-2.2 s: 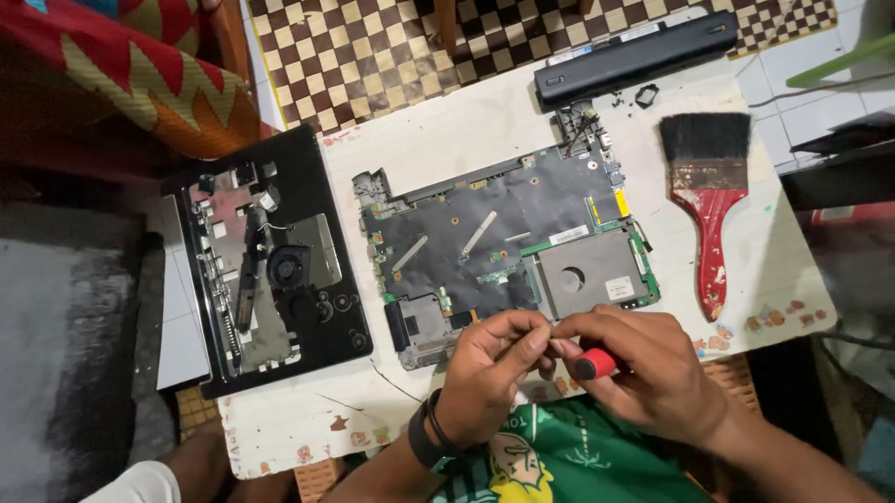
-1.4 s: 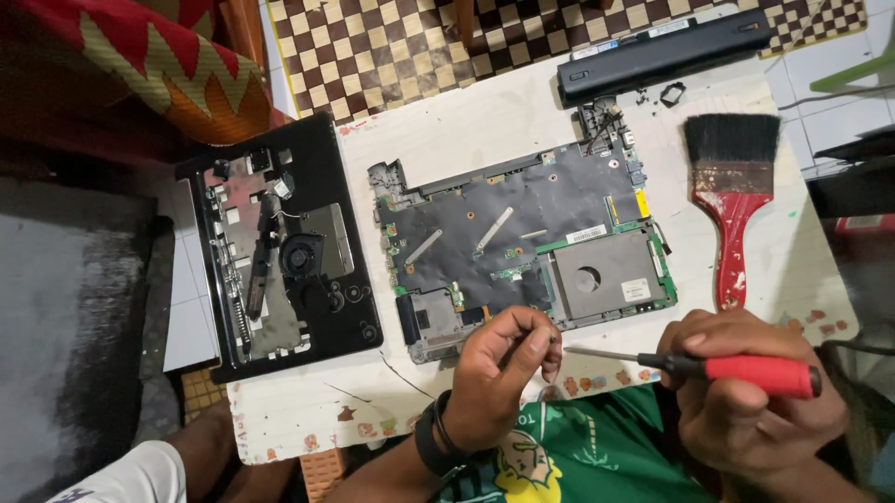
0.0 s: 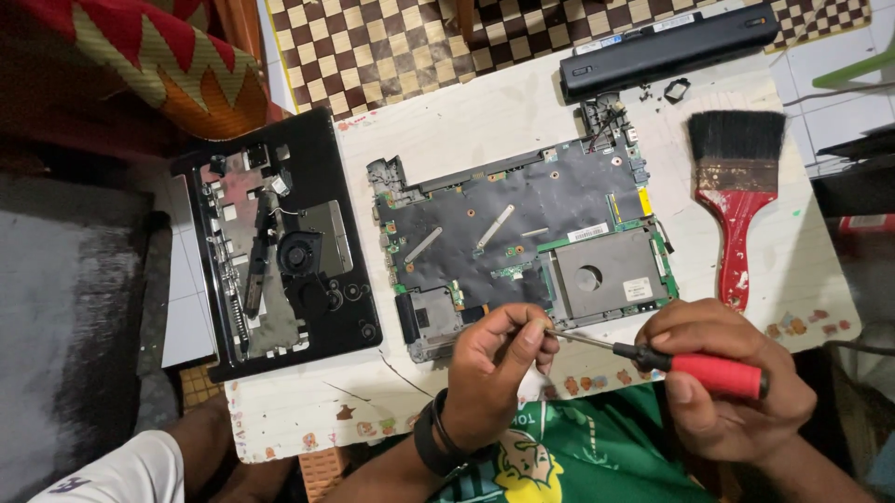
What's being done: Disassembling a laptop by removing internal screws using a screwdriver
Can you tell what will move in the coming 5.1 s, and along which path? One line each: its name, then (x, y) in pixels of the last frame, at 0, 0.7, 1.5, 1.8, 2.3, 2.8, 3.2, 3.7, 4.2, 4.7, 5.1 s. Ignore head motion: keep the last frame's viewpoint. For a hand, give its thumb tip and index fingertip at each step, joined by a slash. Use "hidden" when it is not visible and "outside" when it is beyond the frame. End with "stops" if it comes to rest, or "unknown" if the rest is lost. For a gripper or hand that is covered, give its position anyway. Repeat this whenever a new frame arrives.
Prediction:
red-handled screwdriver: (678, 365) (788, 280) (749, 258) (754, 256) (743, 243) (735, 240) (725, 237) (717, 233) (733, 230) (729, 244) (727, 245)
left hand: (538, 329)/(549, 330) (623, 341)/(638, 294) (603, 306)/(653, 283) (609, 308)/(653, 285) (619, 312)/(653, 285) (639, 313)/(642, 260) (653, 255)/(687, 245) (660, 254)/(740, 211) (676, 261)/(753, 207) (677, 256)/(745, 213) (680, 254)/(747, 202)
right hand: (676, 370)/(665, 336) (796, 275)/(818, 260) (739, 252)/(755, 242) (722, 247)/(747, 238) (764, 248)/(746, 184) (744, 246)/(722, 222) (712, 248)/(749, 206) (736, 244)/(735, 200) (729, 234)/(750, 211) (680, 246)/(774, 262) (691, 237)/(776, 269)

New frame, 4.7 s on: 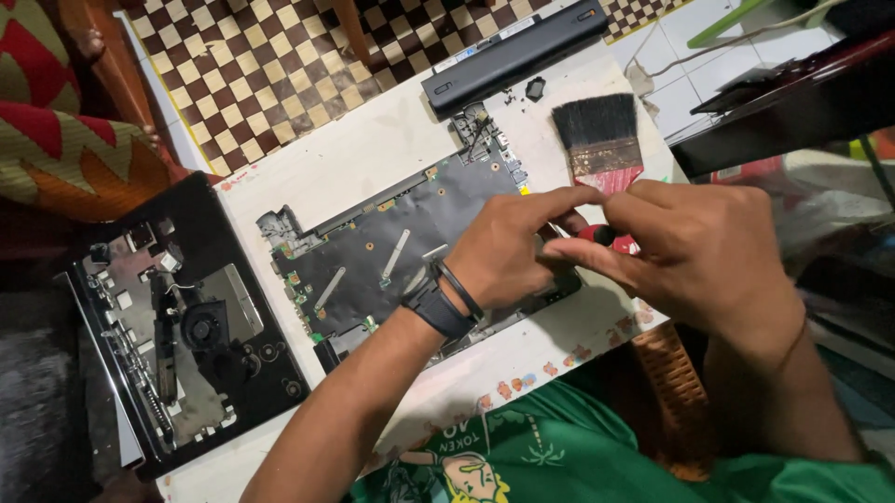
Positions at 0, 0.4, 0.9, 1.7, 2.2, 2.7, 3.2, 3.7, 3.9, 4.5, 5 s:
left hand: (563, 252)/(605, 203) (566, 249)/(605, 192) (552, 257)/(615, 183) (568, 243)/(601, 190) (558, 247)/(579, 240) (543, 243)/(576, 239) (550, 247)/(574, 245) (551, 255)/(566, 249) (558, 249)/(565, 249) (553, 252)/(567, 249) (554, 257)/(568, 244)
right hand: (552, 248)/(633, 246) (561, 237)/(636, 251) (563, 245)/(625, 223) (569, 220)/(617, 227) (576, 235)/(615, 212) (570, 236)/(621, 221) (571, 240)/(621, 229) (565, 256)/(606, 215) (576, 255)/(609, 235) (563, 247)/(610, 237) (581, 266)/(582, 213)

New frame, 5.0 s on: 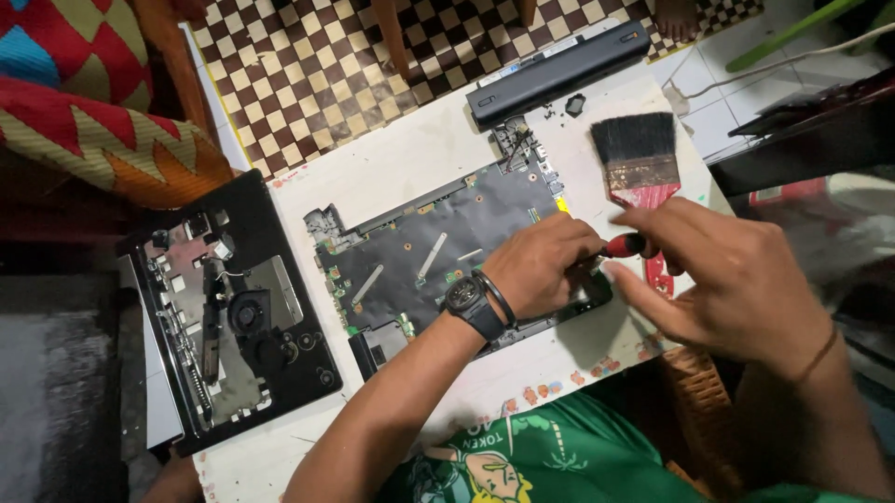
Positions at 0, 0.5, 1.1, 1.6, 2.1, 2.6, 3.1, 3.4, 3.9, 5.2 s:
red-handled screwdriver: (620, 247) (626, 244) (617, 251) (622, 251) (620, 251) (626, 253) (644, 152) (625, 137) (613, 135) (636, 288)
left hand: (585, 268)/(599, 255) (570, 265)/(603, 248) (566, 266)/(601, 251) (578, 267)/(600, 252) (577, 269)/(599, 253) (574, 274)/(605, 250) (586, 266)/(602, 254) (590, 261)/(605, 255) (598, 263)/(607, 253) (498, 255)/(510, 233)
right hand: (615, 274)/(619, 223) (623, 255)/(629, 229) (607, 269)/(629, 261) (607, 266)/(615, 251) (600, 267)/(613, 255) (608, 270)/(615, 253) (635, 159)/(633, 136) (617, 141)/(616, 125) (603, 152)/(597, 126) (641, 304)/(635, 260)

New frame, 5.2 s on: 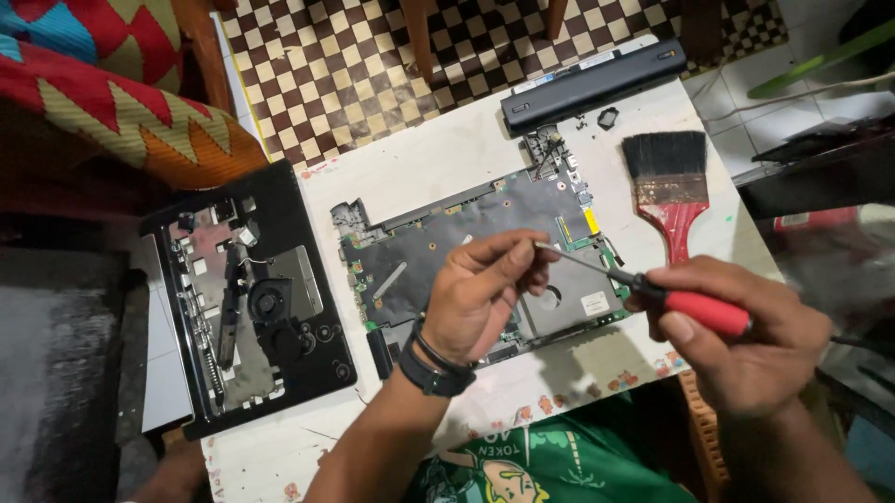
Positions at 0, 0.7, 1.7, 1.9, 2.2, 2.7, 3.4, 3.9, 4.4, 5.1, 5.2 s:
red-handled screwdriver: (664, 298) (654, 323) (733, 304) (703, 322) (662, 327) (640, 326) (619, 330) (619, 326) (633, 324) stops
left hand: (525, 258)/(539, 237) (528, 267)/(547, 254) (588, 328)/(595, 302) (583, 332)/(588, 305) (577, 334)/(589, 302) (580, 342)/(587, 300) (629, 339)/(626, 322) (626, 340)/(625, 333) (624, 334)/(627, 315) (634, 357)/(649, 303) (631, 346)/(652, 303)
right hand: (670, 314)/(664, 271) (664, 343)/(661, 299) (730, 300)/(719, 292) (678, 322)/(680, 316) (636, 328)/(640, 317) (607, 332)/(623, 316) (598, 362)/(637, 315) (631, 356)/(624, 331) (623, 329)/(672, 330) (608, 351)/(650, 323) (590, 352)/(667, 335)

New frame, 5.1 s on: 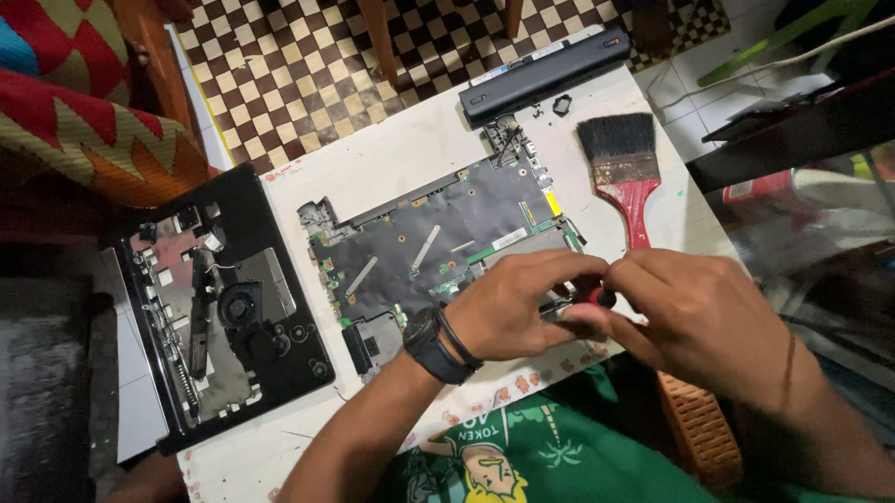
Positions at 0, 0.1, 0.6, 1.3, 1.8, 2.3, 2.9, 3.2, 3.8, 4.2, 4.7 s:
red-handled screwdriver: (594, 295) (593, 301) (590, 296) (592, 299) (590, 291) (601, 293) (662, 239) (686, 171) (625, 117) (619, 120) (645, 143)
left hand: (600, 328)/(609, 274) (596, 317)/(612, 274) (585, 320)/(616, 255) (594, 319)/(613, 263) (581, 314)/(619, 262) (590, 310)/(615, 258) (585, 246)/(584, 240) (564, 176)/(555, 181) (552, 151)/(550, 109) (549, 157)/(548, 108) (548, 150)/(536, 131)
right hand: (574, 323)/(611, 293) (558, 326)/(628, 303) (567, 329)/(605, 274) (562, 318)/(611, 300) (563, 321)/(619, 300) (573, 307)/(621, 294) (678, 219)/(723, 231) (706, 150)/(736, 162) (635, 110)/(652, 106) (628, 112)/(644, 110) (679, 136)/(692, 140)

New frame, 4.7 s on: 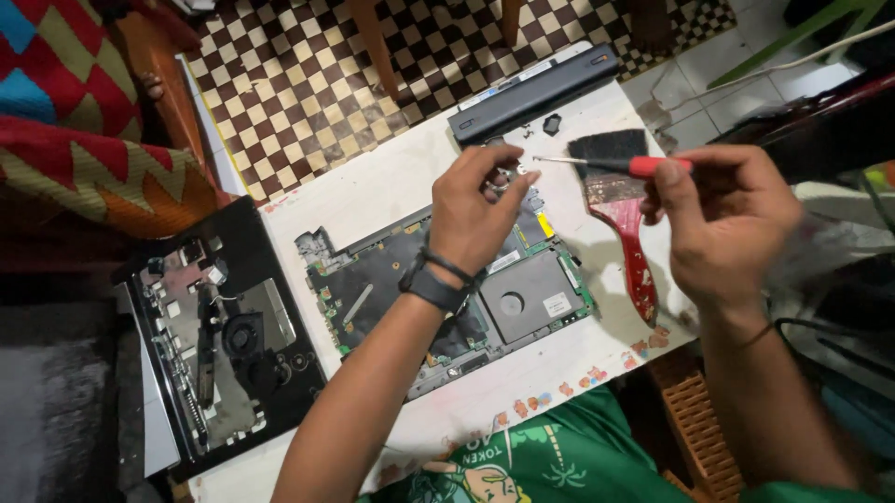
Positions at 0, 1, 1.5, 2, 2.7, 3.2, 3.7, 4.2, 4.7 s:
red-handled screwdriver: (629, 166) (595, 244) (603, 272) (577, 321) (592, 319) (590, 318) (589, 330) (599, 331) (591, 330)
left hand: (535, 173)/(523, 154) (513, 244)/(516, 234) (522, 289)/(527, 280) (500, 327)/(507, 308) (510, 336)/(512, 318) (510, 337)/(511, 319) (580, 349)/(590, 306) (581, 338)/(610, 297) (597, 362)/(607, 296)
right hand: (662, 159)/(677, 162) (619, 257)/(636, 231) (626, 279)/(645, 243) (578, 336)/(591, 306) (587, 338)/(599, 309) (586, 336)/(597, 313) (551, 354)/(601, 306) (564, 337)/(634, 338) (577, 355)/(625, 337)

